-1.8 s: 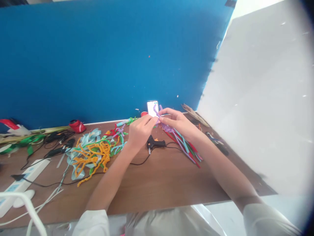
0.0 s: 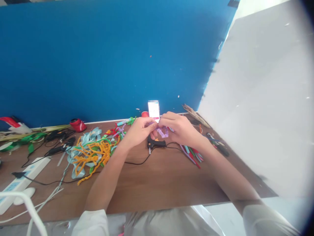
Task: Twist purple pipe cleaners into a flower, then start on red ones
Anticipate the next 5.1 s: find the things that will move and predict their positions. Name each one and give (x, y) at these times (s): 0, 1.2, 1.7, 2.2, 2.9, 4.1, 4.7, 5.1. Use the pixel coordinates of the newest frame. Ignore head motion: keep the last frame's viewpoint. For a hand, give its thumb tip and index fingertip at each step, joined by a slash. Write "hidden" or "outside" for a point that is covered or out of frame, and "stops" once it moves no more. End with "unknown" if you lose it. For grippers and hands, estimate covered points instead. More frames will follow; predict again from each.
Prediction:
purple pipe cleaner flower: (162, 130) (157, 123) (159, 119) (161, 117) (160, 114) (159, 118) stops
left hand: (160, 125)/(159, 130) (158, 120)/(155, 127) (153, 120)/(155, 122) (155, 117)/(152, 124) (154, 116)/(153, 122) (155, 116)/(153, 127) stops
right hand: (161, 129)/(161, 132) (163, 121)/(156, 124) (163, 116)/(162, 113) (158, 122)/(160, 114) (165, 109)/(161, 113) (155, 124)/(157, 124) (160, 115)/(159, 120) (159, 118)/(156, 125)

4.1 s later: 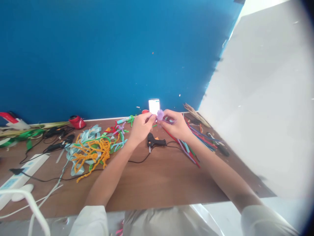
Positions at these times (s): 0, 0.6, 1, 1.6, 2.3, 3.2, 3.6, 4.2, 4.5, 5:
purple pipe cleaner flower: (161, 116) (162, 116) (161, 117) (158, 120) (159, 113) (156, 112) (159, 114) (163, 121) stops
right hand: (157, 122)/(158, 122) (162, 113)/(160, 118) (161, 116)/(158, 123) (162, 120)/(157, 116) (166, 107)/(160, 116) (162, 122)/(153, 112) (160, 116)/(158, 114) (159, 115)/(158, 120) (159, 115)/(159, 122) (158, 115)/(159, 123)

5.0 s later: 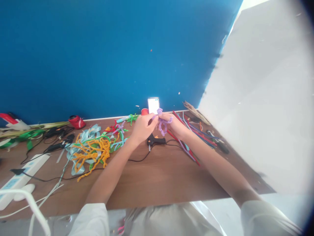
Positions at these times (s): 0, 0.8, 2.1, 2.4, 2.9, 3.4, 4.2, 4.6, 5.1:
purple pipe cleaner flower: (162, 121) (159, 111) (159, 109) (157, 116) (157, 131) (161, 127) (165, 120) (174, 116) (166, 117)
left hand: (158, 117)/(154, 126) (154, 110)/(152, 120) (149, 116)/(149, 121) (150, 117)/(147, 109) (152, 131)/(152, 104) (159, 130)/(157, 102) (162, 116)/(163, 122) (164, 127)/(165, 119) (157, 115)/(154, 123)
right hand: (157, 114)/(158, 122) (164, 114)/(158, 112) (157, 117)/(158, 117) (155, 126)/(158, 124) (150, 133)/(156, 136) (153, 122)/(161, 129) (162, 122)/(167, 126) (170, 109)/(177, 118) (161, 119)/(165, 122)

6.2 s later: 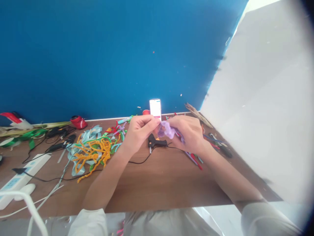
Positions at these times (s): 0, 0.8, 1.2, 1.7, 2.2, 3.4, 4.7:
purple pipe cleaner flower: (167, 129) (168, 117) (164, 118) (165, 130) (171, 117) (166, 117) (162, 118)
left hand: (160, 120)/(156, 135) (162, 123)/(160, 121) (162, 117)/(156, 127) (162, 117)/(154, 128) (162, 123)/(162, 120) (162, 115)/(159, 126) (161, 118)/(160, 121)
right hand: (165, 129)/(162, 128) (163, 117)/(168, 119) (162, 124)/(162, 121) (168, 124)/(160, 127) (167, 117)/(171, 119) (164, 125)/(165, 118) (164, 126)/(161, 120)

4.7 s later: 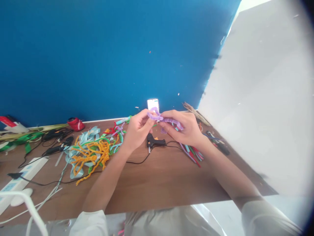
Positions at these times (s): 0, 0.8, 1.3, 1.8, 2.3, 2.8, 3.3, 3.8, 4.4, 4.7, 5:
purple pipe cleaner flower: (160, 118) (155, 124) (163, 118) (161, 119) (161, 119) (167, 116) (154, 121) (167, 116) (160, 122) (158, 121) (164, 117)
left hand: (158, 117)/(157, 120) (156, 116)/(150, 125) (158, 124)/(157, 120) (157, 118)/(155, 125) (160, 119)/(158, 123) (158, 124)/(160, 119) (159, 119)/(152, 126) (161, 123)/(160, 120) (157, 118)/(154, 123) (158, 121)/(154, 126) (157, 121)/(154, 122)
right hand: (162, 125)/(159, 120) (163, 125)/(156, 124) (160, 121)/(163, 120) (163, 123)/(159, 121) (164, 124)/(161, 121) (163, 119)/(166, 118) (162, 124)/(156, 123) (163, 115)/(168, 119) (166, 121)/(159, 122) (164, 123)/(159, 123) (162, 117)/(165, 119)

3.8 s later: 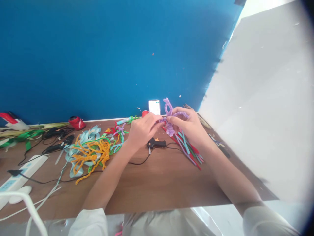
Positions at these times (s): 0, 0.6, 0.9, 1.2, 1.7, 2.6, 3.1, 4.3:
purple pipe cleaner flower: (169, 117) (162, 123) (160, 122) (166, 118) (165, 118) (166, 120) (163, 123) (159, 122)
left hand: (163, 124)/(161, 121) (159, 118)/(156, 124) (160, 122)/(156, 127) (159, 122)/(155, 123) (157, 115)/(153, 127) (161, 126)/(156, 132) (159, 119)/(156, 129) (158, 113)/(152, 125)
right hand: (165, 117)/(170, 120) (168, 122)/(160, 123) (166, 124)/(161, 124) (164, 118)/(167, 120) (162, 121)/(162, 119) (163, 118)/(166, 120) (165, 125)/(159, 123) (159, 124)/(160, 125)

